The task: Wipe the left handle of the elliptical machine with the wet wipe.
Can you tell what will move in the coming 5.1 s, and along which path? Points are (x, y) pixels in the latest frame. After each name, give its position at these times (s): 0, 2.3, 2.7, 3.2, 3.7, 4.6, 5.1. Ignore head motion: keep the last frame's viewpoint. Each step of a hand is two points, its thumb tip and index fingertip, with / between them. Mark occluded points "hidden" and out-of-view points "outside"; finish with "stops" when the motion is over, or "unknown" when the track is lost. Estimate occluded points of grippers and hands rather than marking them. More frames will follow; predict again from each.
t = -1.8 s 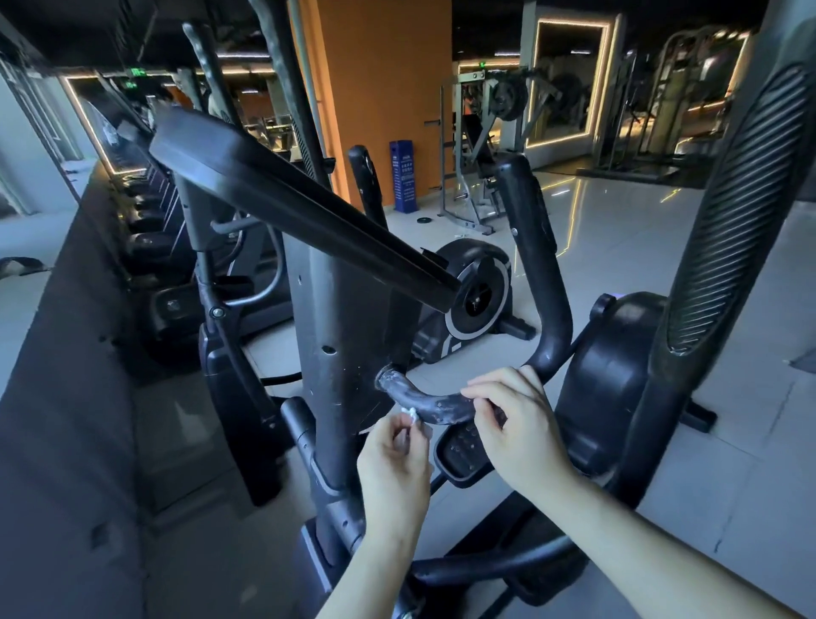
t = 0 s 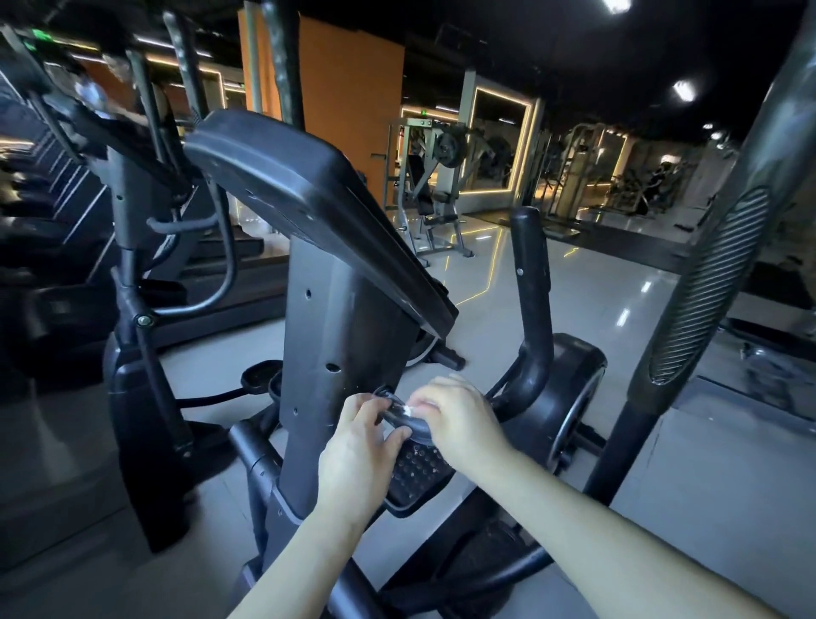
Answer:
small white squeezed tube: (407, 410) (505, 397) (460, 423) (477, 427) (533, 389) (437, 447) (389, 473)
left hand: (403, 424)/(390, 406) (413, 425)/(417, 412) (419, 415)/(406, 413) (434, 417)/(427, 409) (429, 418)/(424, 421) (404, 430)/(413, 423) (364, 439)/(387, 486)
right hand: (423, 402)/(413, 410) (506, 401)/(503, 398) (469, 424)/(465, 417) (468, 423)/(462, 424) (529, 390)/(517, 390) (432, 441)/(422, 443) (397, 476)/(389, 465)

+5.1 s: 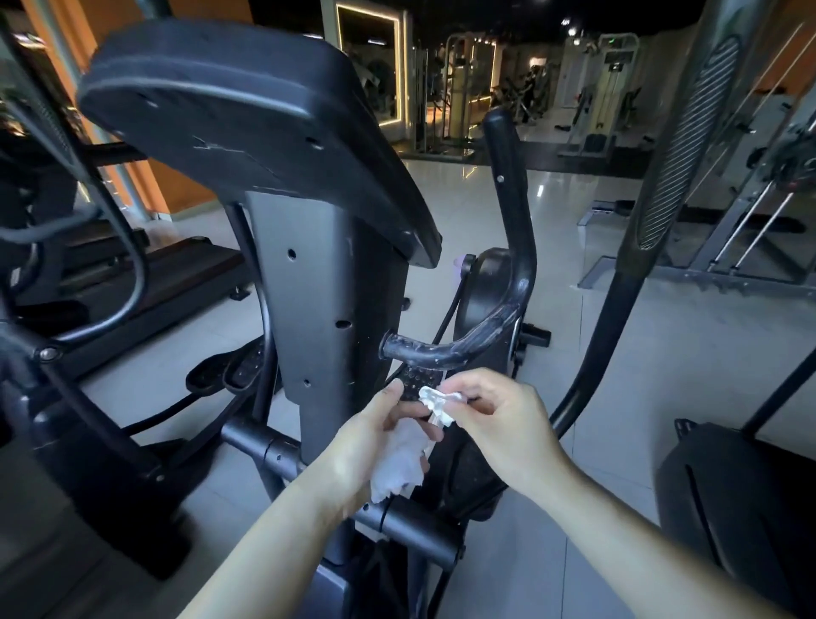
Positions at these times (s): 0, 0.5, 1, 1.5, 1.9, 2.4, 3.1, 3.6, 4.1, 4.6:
white wet wipe: (399, 459) (416, 448) (434, 435) (449, 404) (470, 416) (460, 431) (456, 407) (480, 392) (488, 389) (518, 328)
small white squeezed tube: (440, 403) (439, 423) hidden hidden hidden (408, 411) (405, 385) (420, 374) (444, 377) hidden
left hand: (404, 381)/(435, 417) (416, 393)/(434, 406) (407, 399)/(418, 423) (403, 394)/(420, 401) (416, 389)/(430, 402) (447, 412)/(456, 403) (434, 377)/(421, 389) (449, 370)/(451, 372) (485, 378)/(471, 383) (462, 346)/(461, 347)
right hand: (447, 404)/(439, 396) (436, 432)/(445, 435) (455, 429)/(463, 436) (491, 382)/(489, 388) (481, 384)/(468, 384) (456, 399)/(457, 382) (479, 396)/(481, 409) (497, 377)/(505, 346) (498, 366)/(500, 363) (534, 320)/(527, 307)

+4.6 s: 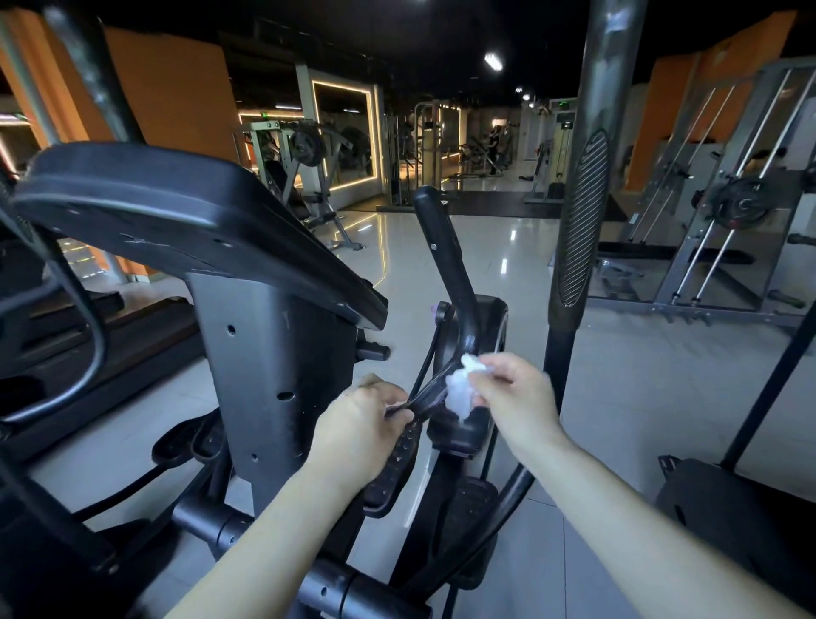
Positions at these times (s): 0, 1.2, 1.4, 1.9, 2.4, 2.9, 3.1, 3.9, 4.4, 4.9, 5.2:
white wet wipe: (463, 387) (454, 363) (434, 374) (433, 377) (448, 367) (458, 371) (443, 382) (405, 396) (397, 400) (442, 369) (444, 343)
left hand: (407, 409)/(407, 409) (404, 409)/(397, 411) (403, 410)/(397, 415) (400, 411)/(395, 418) (402, 407)/(394, 413) (401, 410)/(391, 421) (401, 407)/(397, 411) (380, 407)/(387, 403) (375, 409)/(381, 411) stops
right hand: (477, 377)/(469, 365) (459, 367)/(450, 366) (440, 378)/(432, 385) (441, 378)/(428, 372) (462, 378)/(448, 373) (473, 375)/(462, 363) (452, 398)/(442, 394) (417, 395)/(405, 396) (411, 409)/(400, 409) (447, 391)/(437, 385) (464, 350)/(454, 345)

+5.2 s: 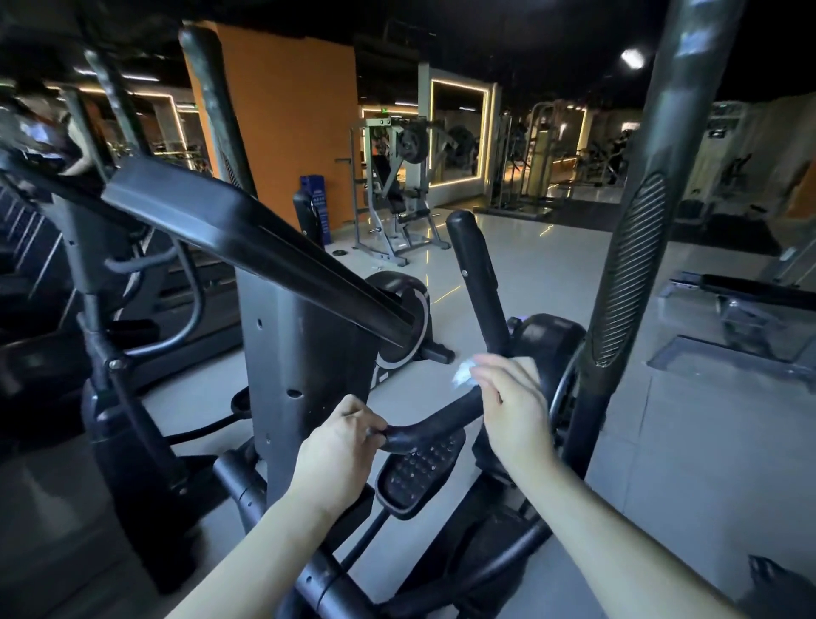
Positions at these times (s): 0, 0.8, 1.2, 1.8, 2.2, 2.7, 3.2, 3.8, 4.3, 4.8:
white wet wipe: (464, 373) (389, 428) (375, 454) (351, 410) (368, 427) (354, 435) (387, 450) (389, 432) (376, 385) (396, 422)
small white squeezed tube: hidden hidden (333, 455) (346, 450) (354, 446) (344, 460) (377, 473) (362, 459) hidden hidden
left hand: (375, 427)/(386, 427) (366, 431)/(382, 432) (363, 440)/(367, 441) (350, 417)/(355, 406) (370, 424)/(371, 443) (356, 426)/(360, 443) (390, 447)/(393, 468) (389, 432)/(385, 444) (346, 447)/(349, 420) (348, 448)/(352, 419)
right hand: (484, 384)/(474, 377) (388, 446)/(374, 440) (391, 442)/(380, 438) (431, 419)/(414, 420) (429, 422)/(413, 425) (430, 424)/(414, 425) (426, 424)/(410, 426) (410, 422)/(401, 411) (380, 389)/(376, 390) (394, 415)/(399, 423)

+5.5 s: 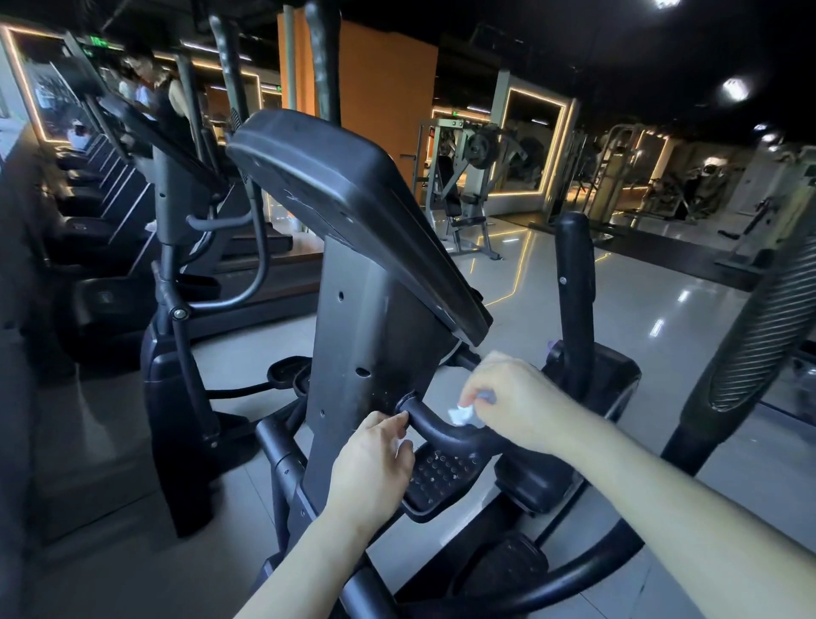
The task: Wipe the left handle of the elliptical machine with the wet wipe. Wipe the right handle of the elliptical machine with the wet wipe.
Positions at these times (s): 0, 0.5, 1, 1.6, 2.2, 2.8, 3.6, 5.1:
white wet wipe: (465, 413) (492, 437) (499, 430) (455, 461) (481, 430) (457, 526) outside (626, 385)
small white squeezed tube: hidden hidden hidden hidden hidden (408, 513) hidden (625, 394)
left hand: (399, 432)/(407, 410) (419, 428)/(428, 410) (428, 415)/(436, 411) (427, 417)/(432, 413) (428, 419)/(434, 413) (445, 515)/(451, 500) outside (630, 385)/(631, 387)
right hand: (483, 398)/(464, 411) (526, 435)/(515, 441) (498, 437)/(492, 431) (447, 466)/(445, 462) (486, 434)/(481, 418) (470, 529)/(465, 512) outside (621, 389)/(620, 382)

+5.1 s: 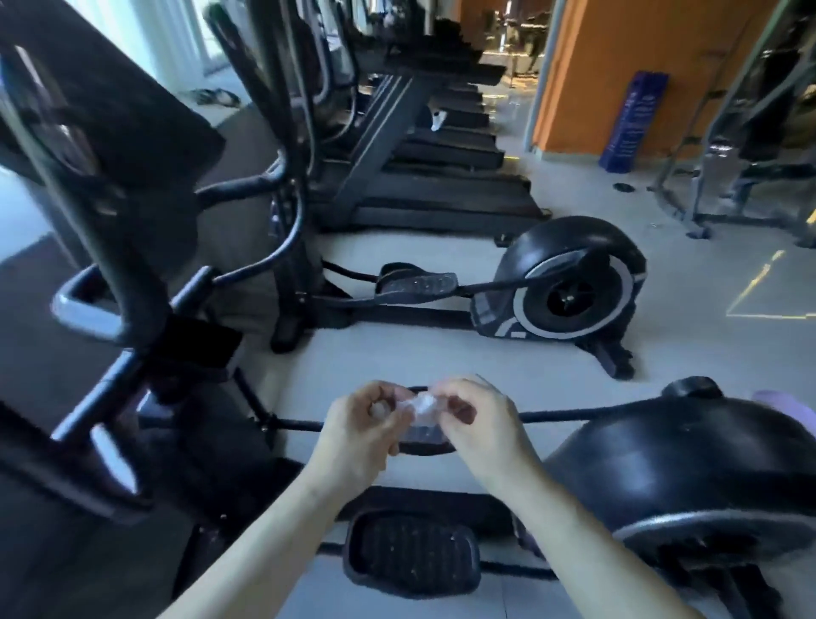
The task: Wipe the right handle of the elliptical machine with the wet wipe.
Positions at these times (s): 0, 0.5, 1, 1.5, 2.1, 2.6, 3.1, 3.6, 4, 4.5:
white wet wipe: (423, 408) (308, 327) (140, 208) (101, 117) (50, 21) outside outside (27, 2) (57, 52) (37, 121)
small white squeezed tube: (380, 410) (252, 353) (34, 255) hidden hidden hidden hidden hidden hidden hidden

